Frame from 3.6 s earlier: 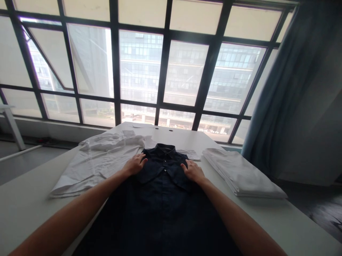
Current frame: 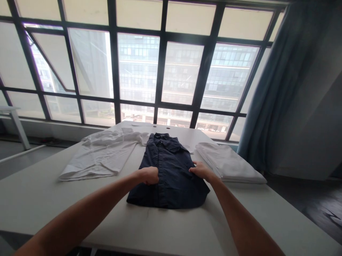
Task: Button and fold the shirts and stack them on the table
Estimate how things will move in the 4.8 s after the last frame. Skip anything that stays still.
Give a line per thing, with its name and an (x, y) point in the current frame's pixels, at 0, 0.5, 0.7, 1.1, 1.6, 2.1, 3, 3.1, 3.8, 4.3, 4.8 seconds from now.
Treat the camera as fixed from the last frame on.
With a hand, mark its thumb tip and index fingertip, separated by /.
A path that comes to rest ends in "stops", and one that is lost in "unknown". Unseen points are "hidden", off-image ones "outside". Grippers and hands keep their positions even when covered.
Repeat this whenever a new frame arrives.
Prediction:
dark navy button-up shirt: (167, 173) (160, 171) (160, 171) (159, 169) (159, 176) (160, 188) (161, 162) (161, 162) (158, 181) (159, 177) (158, 177)
right hand: (190, 171)/(187, 167) (170, 172)/(169, 160) (168, 171)/(166, 161) (157, 178)/(155, 176) (158, 190)/(160, 175) (170, 162)/(169, 163) (171, 143)/(171, 142) (171, 142)/(172, 140) (170, 153)/(173, 149) (162, 175)/(165, 167) (175, 176)/(176, 175)

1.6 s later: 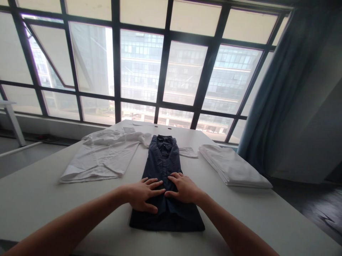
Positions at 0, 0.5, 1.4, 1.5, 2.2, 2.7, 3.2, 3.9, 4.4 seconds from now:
dark navy button-up shirt: (166, 179) (167, 191) (166, 163) (165, 163) (163, 183) (165, 180) (164, 180) (165, 187) (164, 185)
left hand: (156, 214)/(166, 191) (167, 186)/(170, 183) (171, 183)/(173, 179) (172, 183)/(173, 179) (169, 174)/(174, 168) (160, 190)/(164, 174) (178, 236)/(181, 215) (199, 242)/(200, 241) (192, 236)/(196, 240)
right hand: (165, 194)/(166, 177) (176, 164)/(174, 165) (174, 144)/(174, 143) (174, 142)/(175, 141) (175, 154)/(177, 150) (168, 178)/(171, 169) (181, 179)/(183, 177) (184, 176)/(180, 173) (182, 169)/(178, 165)

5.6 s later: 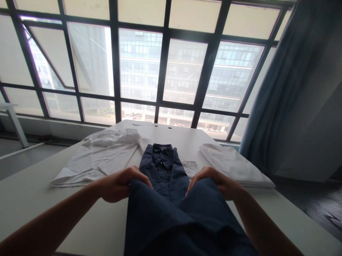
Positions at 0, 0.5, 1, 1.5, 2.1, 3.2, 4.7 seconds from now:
dark navy button-up shirt: (168, 199) (161, 165) (161, 168) (161, 167) (161, 167) (161, 167) (163, 170)
left hand: (150, 188)/(152, 198) (155, 143)/(151, 147) (153, 144)/(150, 145) (146, 173)/(143, 162) (146, 176)/(144, 167) (158, 182)/(160, 170) (144, 158)/(142, 154)
right hand: (197, 185)/(189, 191) (172, 148)/(174, 152) (176, 154)/(180, 153) (177, 176)/(182, 179) (178, 183)/(181, 180) (167, 174)/(171, 165) (168, 148)/(169, 150)

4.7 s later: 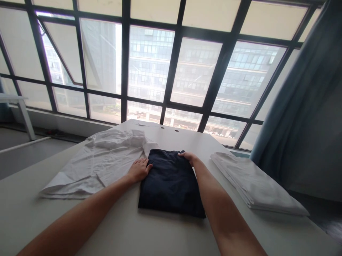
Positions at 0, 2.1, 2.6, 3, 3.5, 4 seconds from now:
dark navy button-up shirt: (171, 182) (257, 178) (254, 182) (260, 184) (270, 188) (270, 188)
right hand: (177, 156)/(177, 158) (234, 182)/(228, 175) (271, 182)/(280, 191) unknown

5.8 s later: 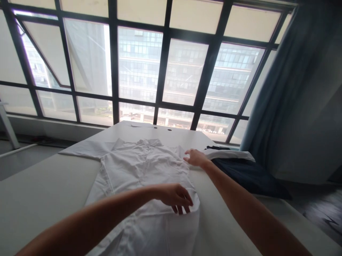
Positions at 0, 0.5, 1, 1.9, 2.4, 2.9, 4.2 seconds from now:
white long-sleeved button-up shirt: (147, 185) (154, 188) (154, 188) (154, 188) (159, 200) (159, 198) (158, 197)
left hand: (189, 202)/(189, 204) (136, 167)/(135, 160) (141, 177)/(136, 183) (147, 215)/(152, 203) (157, 169)/(155, 171) (157, 168)/(154, 170) (159, 167)/(156, 170)

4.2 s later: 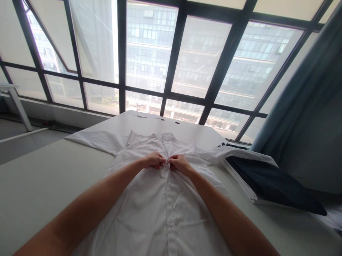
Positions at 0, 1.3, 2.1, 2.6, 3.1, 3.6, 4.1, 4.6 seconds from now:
left hand: (167, 162)/(164, 165) (167, 161)/(162, 166) (172, 157)/(162, 163) (170, 157)/(164, 164) (172, 157)/(162, 163) (173, 161)/(165, 166) (170, 163)/(165, 167) (167, 160)/(162, 162)

